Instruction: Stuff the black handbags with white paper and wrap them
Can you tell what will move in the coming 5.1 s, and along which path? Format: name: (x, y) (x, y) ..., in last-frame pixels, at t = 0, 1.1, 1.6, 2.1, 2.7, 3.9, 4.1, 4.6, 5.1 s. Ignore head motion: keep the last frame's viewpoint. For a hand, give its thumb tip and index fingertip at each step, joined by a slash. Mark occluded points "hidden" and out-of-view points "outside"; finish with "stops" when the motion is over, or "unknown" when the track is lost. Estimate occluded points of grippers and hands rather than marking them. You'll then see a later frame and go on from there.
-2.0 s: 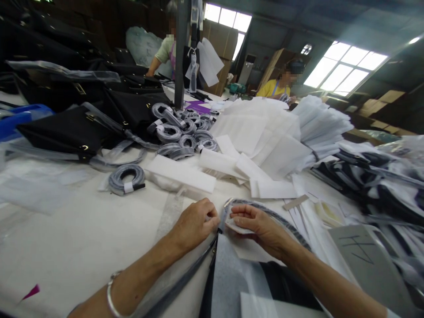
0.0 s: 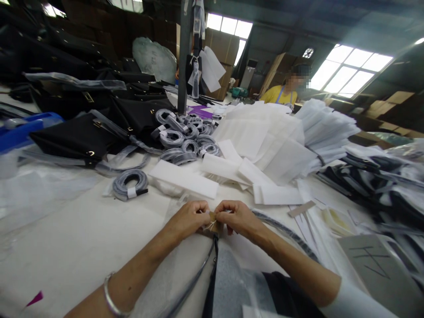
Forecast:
brown cardboard hang tag: (212, 219) (211, 205) (209, 226) (205, 223) stops
coiled strap in grey wrap: (130, 184) (130, 184) (130, 184) (130, 184) (130, 184) (191, 188) (213, 188) (259, 238) (253, 225)
flat black handbag with white wrapping: (255, 292) (256, 285) hidden hidden hidden (253, 266) stops
left hand: (209, 220)/(206, 221) (209, 207)/(215, 195) (207, 233)/(215, 217) (183, 196)/(188, 183) (189, 190)/(191, 196) (188, 185)/(184, 187) (207, 205)/(206, 196) (199, 203)/(203, 193) (211, 196)/(212, 190)
right hand: (217, 218)/(215, 220) (226, 232)/(223, 215) (223, 229)/(223, 226) (221, 202)/(217, 196) (237, 193)/(233, 185) (187, 207)/(192, 186) (217, 191)/(213, 174) (266, 229)/(255, 213) (252, 217)/(248, 204)

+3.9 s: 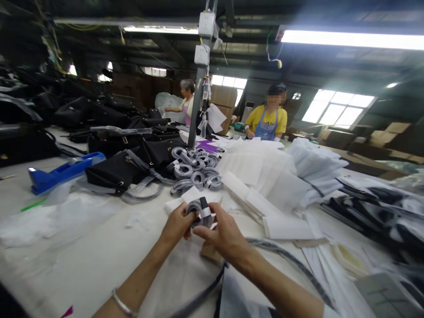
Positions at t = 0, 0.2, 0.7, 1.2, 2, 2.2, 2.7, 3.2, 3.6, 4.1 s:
coiled strap in grey wrap: (200, 215) (219, 215) (263, 269) (258, 258) (246, 258) (247, 261) (253, 265) (254, 265) (258, 264) (258, 261)
small paper strip: (309, 242) (309, 242) (309, 242) (309, 242) (309, 242) (309, 242) (308, 240) (338, 234) (310, 237) (275, 273)
left hand: (198, 212)/(194, 214) (214, 230)/(213, 223) (206, 232)/(210, 222) (217, 223)/(218, 219) (248, 247)/(253, 243) (247, 250)/(253, 245) (248, 252)/(251, 245) (250, 249)/(252, 245) (250, 247)/(254, 241) (250, 245)/(254, 240)
right hand: (197, 230)/(201, 212) (222, 217)/(218, 202) (270, 261)/(259, 244) (257, 248)/(253, 235) (292, 239)/(286, 237) (331, 249)/(318, 248) (324, 243)/(313, 244) (331, 245)/(330, 246) (300, 243)/(294, 243) (274, 275)/(273, 277)

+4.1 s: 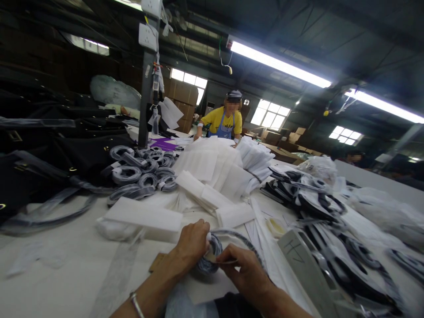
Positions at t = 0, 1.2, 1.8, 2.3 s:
small paper strip: (222, 261) (211, 237) hidden hidden
left hand: (202, 241)/(207, 234) (208, 231)/(209, 226) (201, 237)/(205, 231) (199, 244)/(208, 230)
right hand: (221, 262)/(220, 265) (214, 236)/(208, 237) (213, 241)/(203, 232) (211, 242)/(204, 235)

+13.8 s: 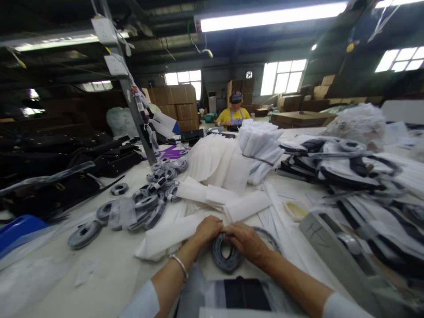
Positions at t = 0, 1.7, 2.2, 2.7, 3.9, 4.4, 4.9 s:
coiled strap in grey wrap: (227, 252) (223, 235) (220, 234) (227, 246) (220, 247) (220, 252) (210, 254)
small paper strip: hidden hidden hidden (227, 241) hidden hidden (213, 242)
right hand: (227, 239)/(222, 236) (215, 222)/(216, 218) (211, 225)/(215, 218) (220, 250)/(221, 240) (216, 246)/(220, 239) (215, 245)/(218, 241) (216, 245)/(207, 246)

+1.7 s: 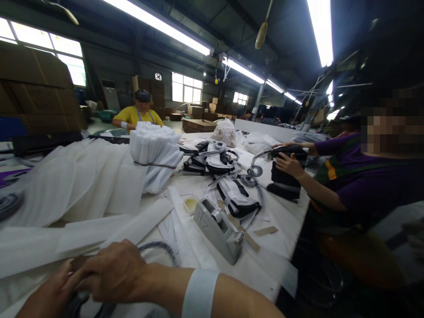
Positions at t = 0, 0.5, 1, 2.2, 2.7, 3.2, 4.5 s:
coiled strap in grey wrap: (89, 302) (75, 309) outside outside outside outside outside
small paper strip: hidden hidden (89, 313) hidden hidden outside (44, 317)
right hand: (68, 293)/(75, 281) (45, 313)/(66, 287) outside outside outside outside outside

